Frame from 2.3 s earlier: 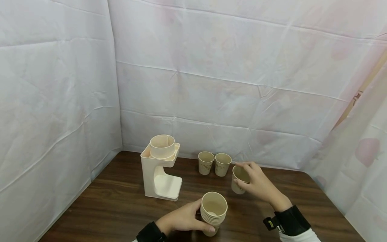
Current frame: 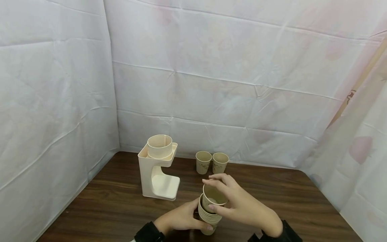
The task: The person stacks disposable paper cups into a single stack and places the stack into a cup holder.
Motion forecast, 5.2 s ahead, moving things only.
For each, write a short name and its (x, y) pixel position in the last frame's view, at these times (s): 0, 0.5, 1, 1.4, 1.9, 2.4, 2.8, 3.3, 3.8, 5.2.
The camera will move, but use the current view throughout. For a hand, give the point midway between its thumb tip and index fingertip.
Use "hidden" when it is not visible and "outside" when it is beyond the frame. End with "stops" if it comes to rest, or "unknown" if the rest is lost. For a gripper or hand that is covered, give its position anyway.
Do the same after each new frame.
beige paper cup: (213, 198) (211, 205) (210, 207) (210, 207) hidden hidden hidden hidden hidden hidden
right hand: (207, 196) (204, 204) (203, 208) (204, 207) (207, 202) (214, 190) (218, 182) (222, 172) (223, 163) (216, 157)

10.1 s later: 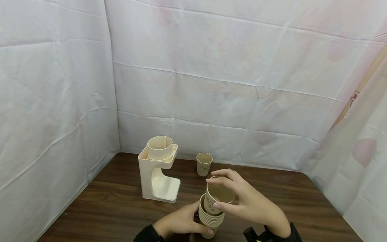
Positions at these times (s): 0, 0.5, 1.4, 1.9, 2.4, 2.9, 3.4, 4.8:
beige paper cup: (217, 196) (214, 203) (212, 207) hidden hidden hidden hidden hidden
right hand: (212, 196) (206, 205) (204, 210) (208, 202) (212, 192) (216, 179) (216, 173) (204, 160)

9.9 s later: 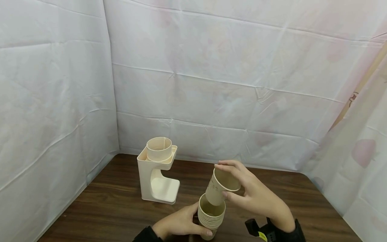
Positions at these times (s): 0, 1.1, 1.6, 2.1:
beige paper cup: (221, 186) (213, 203) (212, 206) (212, 207)
right hand: (219, 183) (207, 204) (205, 209) (205, 210)

